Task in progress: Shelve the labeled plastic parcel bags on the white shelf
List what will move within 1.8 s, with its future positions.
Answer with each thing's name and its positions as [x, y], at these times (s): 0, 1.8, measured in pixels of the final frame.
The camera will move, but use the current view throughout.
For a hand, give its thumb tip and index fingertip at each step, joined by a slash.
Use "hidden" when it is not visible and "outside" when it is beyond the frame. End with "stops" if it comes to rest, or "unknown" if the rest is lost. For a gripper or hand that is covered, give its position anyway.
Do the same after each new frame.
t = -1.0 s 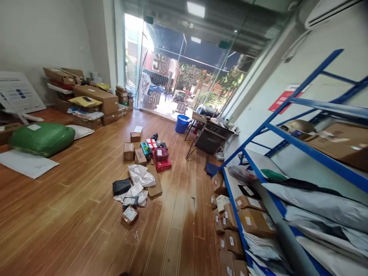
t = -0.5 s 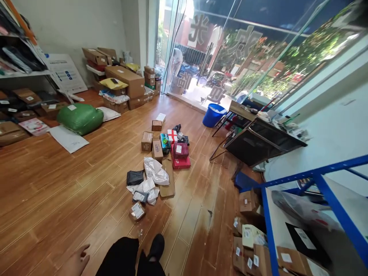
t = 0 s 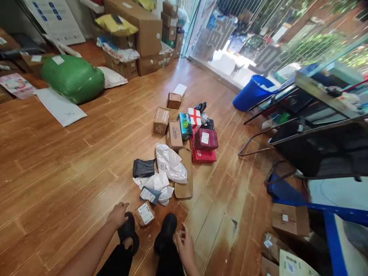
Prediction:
blue-grey labeled parcel bag: [149, 195] [142, 201]
left hand: [124, 218]/[128, 205] [140, 194]/[144, 198]

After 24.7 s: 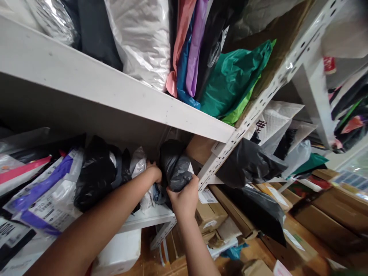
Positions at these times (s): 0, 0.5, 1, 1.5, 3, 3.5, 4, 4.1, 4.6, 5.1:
black plastic parcel bag: [175, 165] [173, 171] [169, 173] [167, 173] [22, 167] [22, 167] [22, 167] [22, 167] hidden hidden
blue-grey labeled parcel bag: [159, 193] [148, 195] [148, 195] [148, 195] [148, 195] [148, 195] hidden hidden hidden hidden
purple labeled parcel bag: [49, 195] [49, 195] [49, 195] [60, 193] [66, 182] stops
small black labeled parcel bag: [13, 234] [13, 234] outside [53, 184] [71, 173] [68, 174] [68, 174] [68, 174] [57, 176] [54, 176]
pink and white parcel bag: [20, 172] [20, 172] outside [14, 175] [46, 162] [38, 164] [43, 163] [43, 162] [38, 165] [43, 160]
right hand: [172, 185]/[188, 174] [168, 182]/[182, 181] [166, 185]/[185, 179] [165, 185]/[184, 179] outside/[7, 167] outside/[4, 179] outside/[3, 173] outside/[3, 172] outside outside

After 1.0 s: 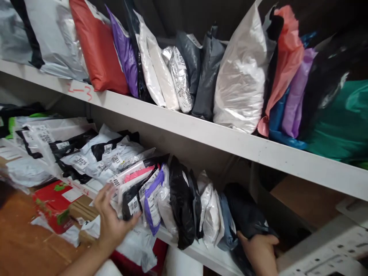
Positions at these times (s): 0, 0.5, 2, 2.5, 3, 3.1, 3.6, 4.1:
black plastic parcel bag: [247, 213] [243, 212] [185, 177] [185, 177] [185, 177] [185, 177] hidden hidden
purple labeled parcel bag: [153, 199] [160, 192] [162, 185] stops
small black labeled parcel bag: [134, 199] [151, 183] [159, 179] [160, 179] [160, 180] [160, 179] [156, 179] [156, 179]
pink and white parcel bag: [131, 180] [143, 172] [152, 168] [151, 168] [152, 168] [152, 168] [151, 169] [153, 167]
bunch of pale grey labeled parcel bags: [103, 159] [103, 159] [105, 157] [108, 156] [111, 156] [112, 156] [120, 166] [124, 166]
left hand: [139, 208]/[111, 187] [156, 189]/[137, 179] [148, 156]/[147, 152] [140, 162]/[145, 155] [144, 159]/[146, 157] [142, 162]/[146, 158] [111, 138]/[94, 126] [113, 152]/[120, 144]
right hand: [237, 226]/[269, 234] [235, 226]/[266, 232] [132, 180]/[140, 166] [136, 180]/[139, 173] [135, 187]/[139, 170] [131, 187]/[139, 169] [130, 185]/[136, 170] [128, 186]/[136, 171]

